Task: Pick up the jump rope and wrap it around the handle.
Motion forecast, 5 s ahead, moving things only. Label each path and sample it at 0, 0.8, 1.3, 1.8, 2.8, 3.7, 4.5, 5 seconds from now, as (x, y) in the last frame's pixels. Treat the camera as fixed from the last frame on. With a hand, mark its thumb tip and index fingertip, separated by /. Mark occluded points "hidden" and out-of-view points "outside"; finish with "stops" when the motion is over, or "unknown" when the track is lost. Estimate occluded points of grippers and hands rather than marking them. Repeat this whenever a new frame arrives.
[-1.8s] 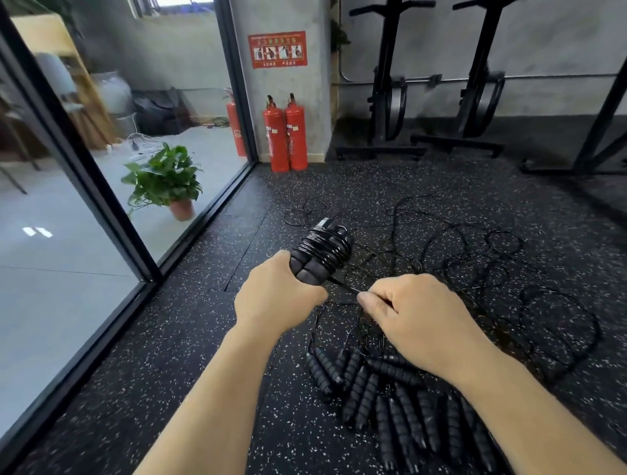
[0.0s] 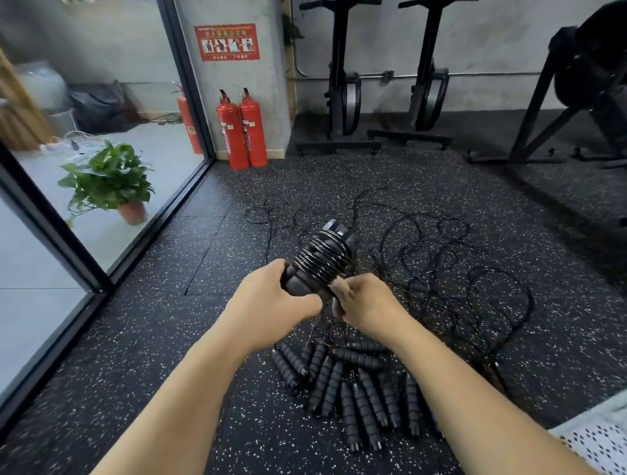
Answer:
black jump rope with foam handles: (319, 260) (291, 271) (365, 335) (367, 274) (309, 256) (311, 278) (388, 366) (367, 287)
left hand: (318, 304)/(298, 292) (282, 288)/(265, 292) (341, 323)/(335, 315) (342, 322)/(334, 305) (309, 314)/(286, 300) (301, 305)/(280, 288) (331, 389)/(338, 355) (332, 370)/(342, 354)
right hand: (330, 278)/(336, 311) (292, 279)/(332, 303) (329, 293)/(371, 292) (361, 299)/(370, 298) (299, 266)/(306, 295) (316, 290)/(341, 313) (340, 300)/(353, 308) (347, 277)/(345, 281)

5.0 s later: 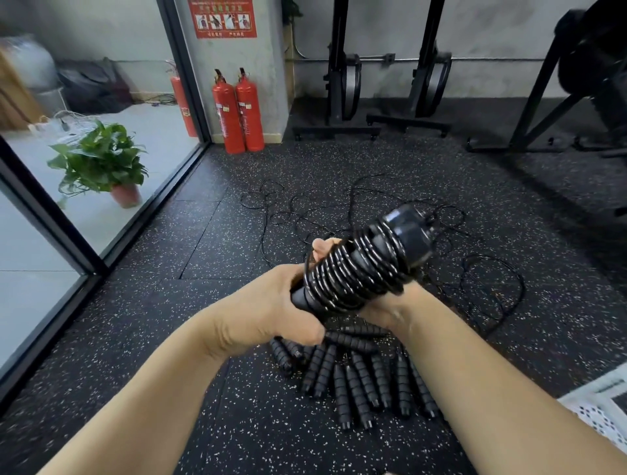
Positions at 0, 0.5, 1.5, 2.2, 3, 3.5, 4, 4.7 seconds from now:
black jump rope with foam handles: (361, 266) (313, 229) (299, 217) (302, 232) (296, 230) (296, 244) (300, 245) (286, 247)
left hand: (323, 347)/(332, 330) (304, 268)/(331, 270) (297, 237)/(321, 244) (308, 257)/(317, 249) (312, 238)/(306, 254) (311, 256)/(304, 268) (298, 255)/(305, 270) (290, 251)/(293, 267)
right hand: (341, 259)/(339, 262) (338, 238)/(344, 262) (349, 240)/(338, 256) (327, 255)/(331, 261) (301, 250)/(315, 230) (301, 262)/(311, 245) (300, 264)/(313, 260) (301, 254)/(299, 257)

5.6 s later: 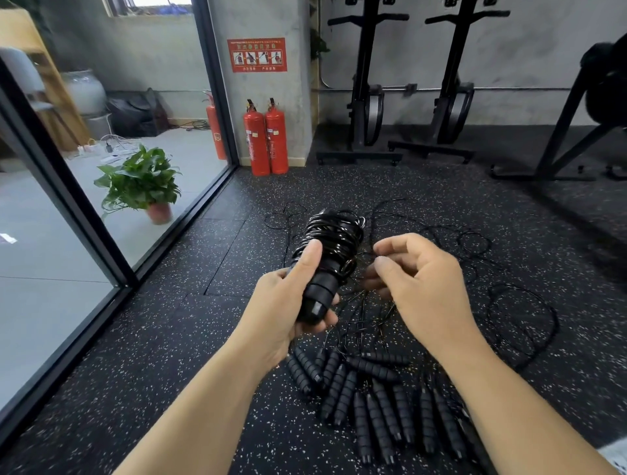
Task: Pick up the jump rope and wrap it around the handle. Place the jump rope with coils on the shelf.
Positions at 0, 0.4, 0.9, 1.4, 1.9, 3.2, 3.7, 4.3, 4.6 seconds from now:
black jump rope with foam handles: (326, 262) (342, 266) (434, 267) outside hidden outside hidden hidden hidden
left hand: (325, 244)/(337, 278) (332, 248)/(342, 278) (426, 288)/(410, 253) outside unknown
right hand: (379, 261)/(371, 253) (360, 257)/(351, 276) (416, 255)/(414, 273) outside outside outside outside (456, 301)/(448, 311) (378, 317)/(375, 330)

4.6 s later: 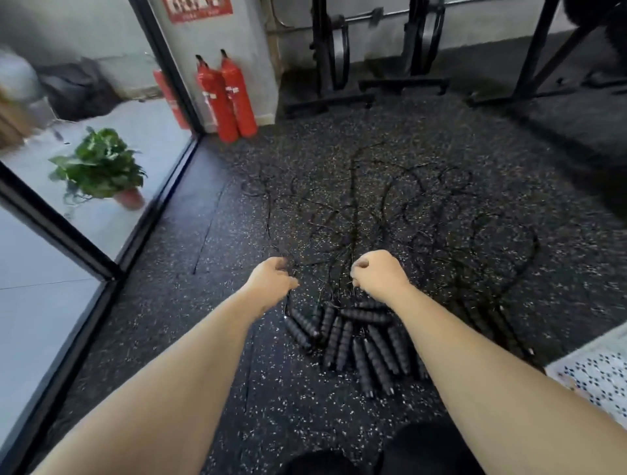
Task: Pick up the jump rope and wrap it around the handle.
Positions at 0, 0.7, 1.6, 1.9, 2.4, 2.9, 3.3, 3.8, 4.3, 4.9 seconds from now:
black jump rope with foam handles: (302, 328) (299, 324) (260, 330) (240, 284) (194, 236) (160, 113) (82, 29) (142, 150) (50, 182) (114, 166)
left hand: (294, 281)/(282, 260) (316, 302)/(297, 325) (273, 325)/(251, 330) (255, 288)/(236, 286) (205, 257)/(195, 247) (177, 131)/(178, 120) (117, 20)/outside (175, 161)/(180, 165) (92, 187)/(73, 178) (159, 159)/(160, 160)
right hand: (359, 271)/(357, 284) (334, 301)/(328, 303) (324, 293)/(318, 295) (307, 273)/(304, 281) (283, 219)/(282, 195) (296, 196)/(282, 204) (312, 249)/(303, 259) (204, 134)/(213, 151) (276, 119)/(274, 132) (235, 121)/(239, 128)

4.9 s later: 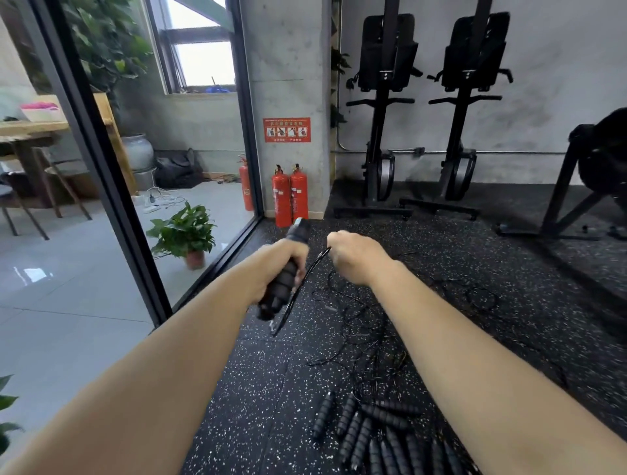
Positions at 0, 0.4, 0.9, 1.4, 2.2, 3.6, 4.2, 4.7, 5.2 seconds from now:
black jump rope with foam handles: (284, 271) (293, 236) (245, 222) (290, 227) (326, 248) (320, 272) (331, 278) (295, 286) (291, 303)
left hand: (307, 272)/(303, 271) (316, 238)/(308, 235) (265, 222)/(253, 216) (312, 224)/(276, 214) (347, 248)/(338, 241) (345, 270)/(338, 268) (356, 281)/(357, 280) (317, 292)/(309, 283) (314, 309)/(303, 302)
right hand: (334, 249)/(334, 252) (347, 266)/(344, 274) (376, 287)/(372, 297) (358, 277)/(353, 280) (358, 255)/(357, 266) (347, 271)/(343, 261) (362, 281)/(355, 266) (385, 247)/(374, 269) (406, 242)/(395, 231)

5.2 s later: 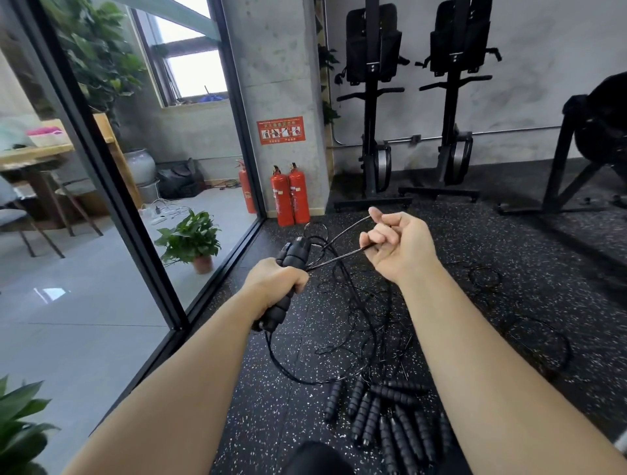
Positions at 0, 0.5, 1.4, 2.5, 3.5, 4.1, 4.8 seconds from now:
black jump rope with foam handles: (282, 284) (249, 288) (254, 263) (272, 275) (304, 320) (289, 311) (302, 304)
left hand: (303, 288)/(294, 283) (270, 284)/(265, 285) (276, 263)/(268, 261) (281, 292)/(277, 268) (344, 316)/(318, 304) (323, 305)/(301, 296) (339, 316)/(326, 291)
right hand: (381, 220)/(370, 211) (370, 199)/(362, 224) (329, 230)/(319, 221) (327, 241)/(323, 247) (347, 232)/(369, 267) (364, 230)/(360, 263) (328, 281)/(346, 294)

